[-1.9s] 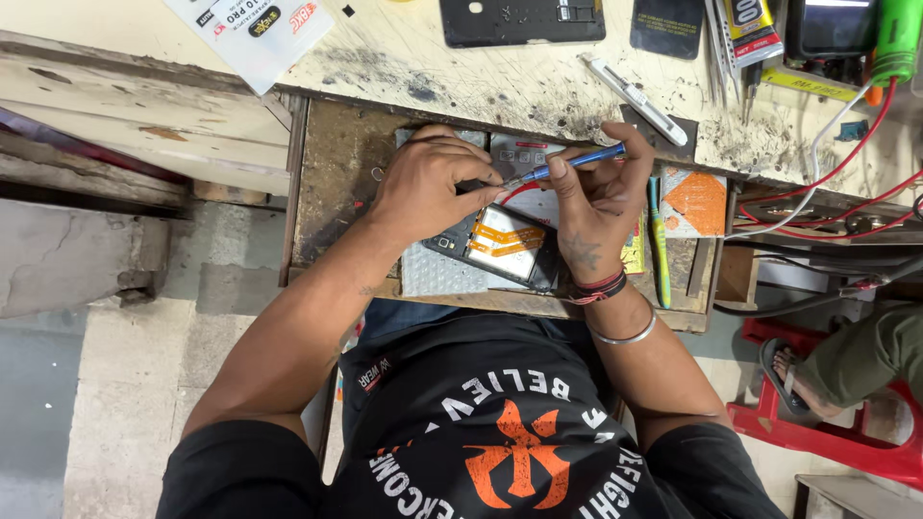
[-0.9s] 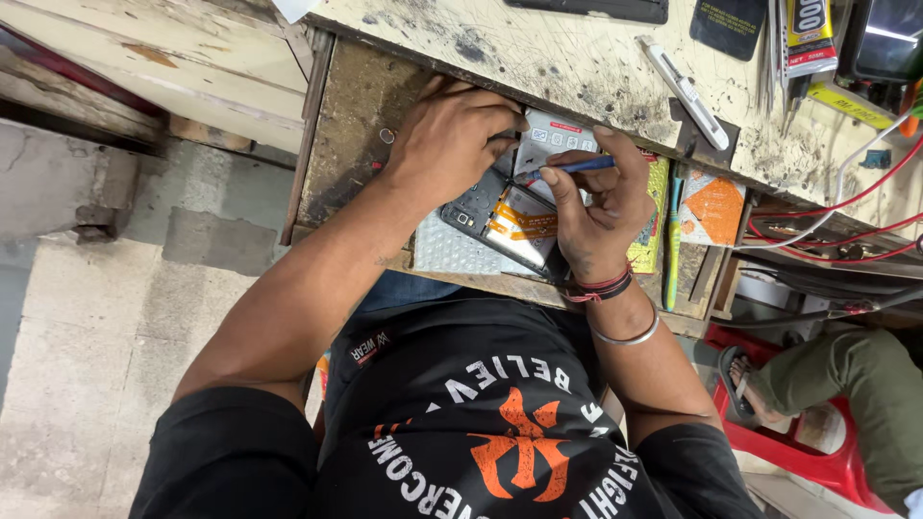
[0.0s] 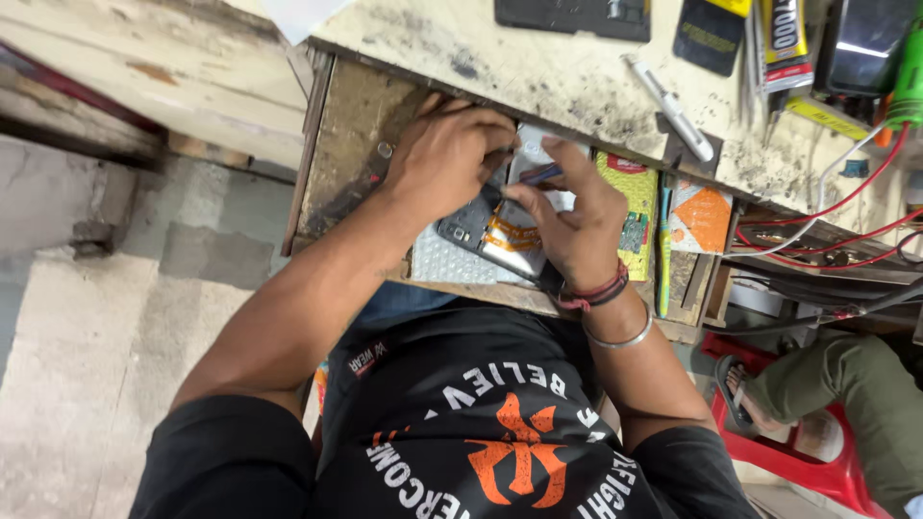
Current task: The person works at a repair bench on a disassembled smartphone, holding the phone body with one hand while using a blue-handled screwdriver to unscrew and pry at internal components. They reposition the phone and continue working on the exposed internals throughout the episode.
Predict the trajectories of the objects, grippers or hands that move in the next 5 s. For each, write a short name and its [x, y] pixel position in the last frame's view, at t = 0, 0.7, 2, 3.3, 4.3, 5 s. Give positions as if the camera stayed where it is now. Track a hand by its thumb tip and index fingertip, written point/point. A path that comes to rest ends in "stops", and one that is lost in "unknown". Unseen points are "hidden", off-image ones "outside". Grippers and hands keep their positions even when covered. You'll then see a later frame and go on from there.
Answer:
blue-handled screwdriver: [539, 174] [525, 182] [512, 178] [594, 164] [613, 178] [617, 182]
opened smartphone with orange flex cables: [505, 235] [490, 231] [477, 227] [501, 238] [501, 238] [506, 244]
left hand: [494, 162]/[509, 144] [500, 165]/[509, 140] [490, 162]/[508, 137] [386, 72]/[417, 83] [443, 173]/[436, 172] [499, 231]/[494, 217]
right hand: [516, 188]/[541, 150] [507, 187]/[520, 146] [497, 190]/[506, 147] [581, 162]/[642, 147] [594, 175]/[649, 161] [598, 180]/[651, 165]

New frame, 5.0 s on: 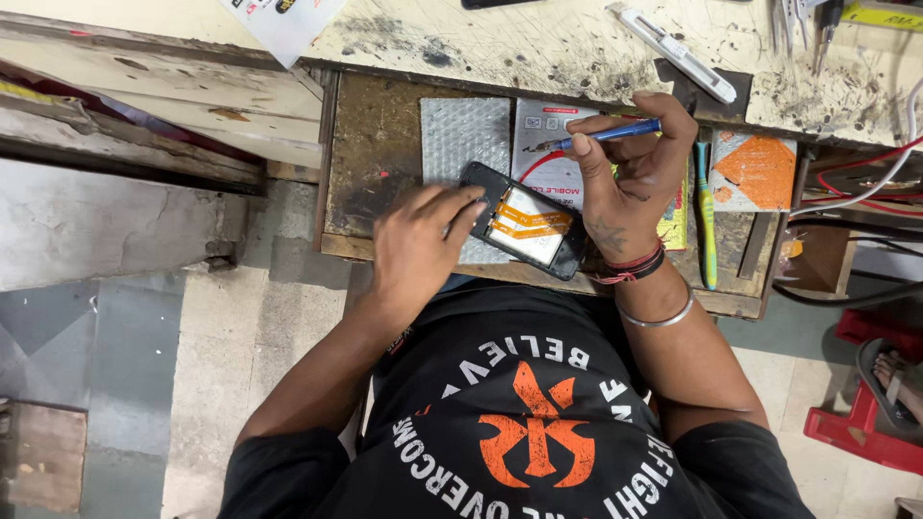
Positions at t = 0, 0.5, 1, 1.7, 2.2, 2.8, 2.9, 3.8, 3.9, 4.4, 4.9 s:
left hand: [479, 205]/[475, 191] [482, 236]/[488, 203] [465, 219]/[466, 192] [471, 223]/[470, 183] [471, 227]/[471, 184] [472, 226]/[473, 186] [473, 227]/[474, 188] [474, 226]/[477, 186] [474, 225]/[477, 186] [471, 229]/[473, 190] [480, 239]/[491, 205]

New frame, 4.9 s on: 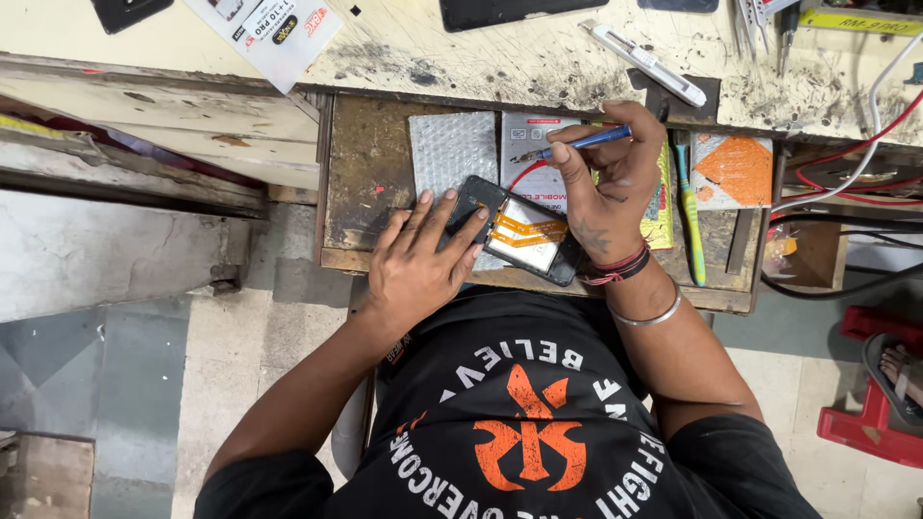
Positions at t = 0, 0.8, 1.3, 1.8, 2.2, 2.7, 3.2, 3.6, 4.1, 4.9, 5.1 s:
blue-handled screwdriver: [575, 143] [583, 101] outside outside outside [539, 97] [535, 107] [534, 107] [531, 114] stops
opened smartphone with orange flex cables: [519, 231] [496, 214] [477, 183] [473, 183] [479, 188] [495, 191] stops
left hand: [476, 246]/[484, 212] [468, 240]/[471, 151] [455, 218]/[436, 132] [452, 218]/[434, 136] [454, 215]/[441, 138] [485, 148]/[478, 114] [478, 143]/[474, 132] stops
right hand: [557, 146]/[608, 114] [575, 98]/[631, 57] outside outside outside [535, 90]/[575, 61] [530, 103]/[566, 75] [530, 106]/[566, 78] stops

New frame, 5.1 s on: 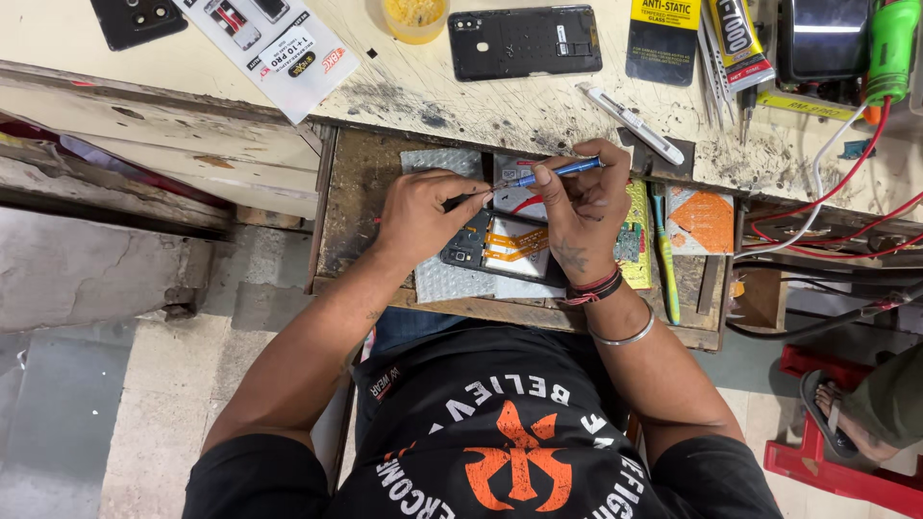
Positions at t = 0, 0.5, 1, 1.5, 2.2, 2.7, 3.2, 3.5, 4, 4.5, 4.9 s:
blue-handled screwdriver: [545, 174] [544, 176] [556, 178] [505, 221] [467, 239] [466, 239] [454, 243] [447, 246] [435, 250] [448, 247] [446, 249]
right hand: [541, 170]/[578, 147] [538, 171]/[576, 148] [552, 175]/[594, 151] [494, 226]/[519, 188] [452, 255]/[456, 219] [449, 255]/[453, 219] [465, 251]/[433, 248] [458, 259]/[431, 245] [440, 262]/[425, 242] [450, 261]/[438, 237] [461, 259]/[433, 245]

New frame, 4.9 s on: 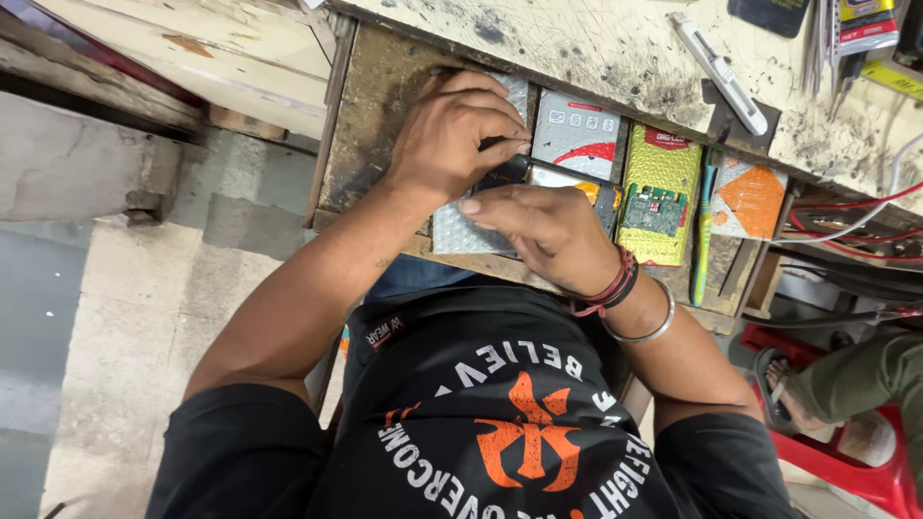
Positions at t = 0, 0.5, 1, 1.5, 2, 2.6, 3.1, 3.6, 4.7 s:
blue-handled screwdriver: [485, 210] [482, 213] [479, 217] [481, 214] [488, 211] [484, 213] [489, 214] [592, 143] [589, 147]
left hand: [520, 150]/[519, 136] [520, 152]/[519, 138] [519, 152]/[518, 138] [519, 152]/[519, 137] [518, 151]/[518, 138] [520, 152]/[518, 141] [521, 152]/[517, 141] [523, 158]/[518, 141] [529, 166]/[525, 141]
right hand: [499, 223]/[477, 207] [494, 223]/[476, 204] [477, 234]/[476, 194] [474, 226]/[478, 190] [476, 232]/[484, 194] [474, 228]/[484, 196] [485, 230]/[492, 194] [562, 150]/[631, 115] [561, 150]/[627, 117]

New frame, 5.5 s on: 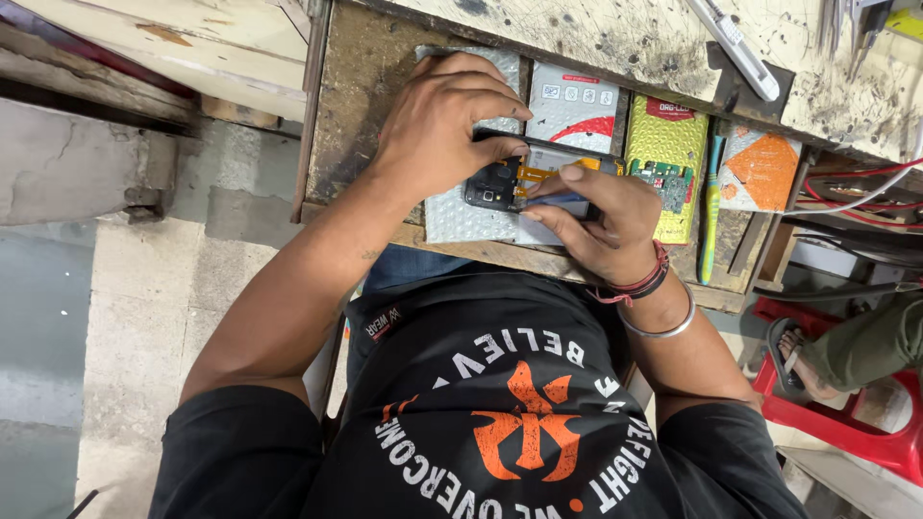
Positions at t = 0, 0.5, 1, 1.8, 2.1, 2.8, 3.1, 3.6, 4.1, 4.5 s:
blue-handled screwdriver: [555, 199] [539, 205] [521, 208] [516, 205] [514, 204] [514, 201] [510, 203] [521, 198] [518, 200] [613, 156]
left hand: [520, 156]/[520, 118] [523, 156]/[522, 118] [519, 154]/[522, 119] [516, 151]/[520, 120] [516, 148]/[520, 118] [517, 149]/[523, 119] [512, 147]/[519, 121] [514, 142]/[522, 119] [514, 147]/[522, 122] [509, 135]/[513, 119]
right hand: [529, 212]/[564, 166] [523, 220]/[546, 182] [518, 219]/[531, 196] [523, 219]/[516, 202] [517, 216]/[517, 188] [509, 219]/[519, 182] [511, 221]/[515, 191] [510, 214]/[521, 178] [511, 208]/[520, 181] [582, 163]/[634, 144]

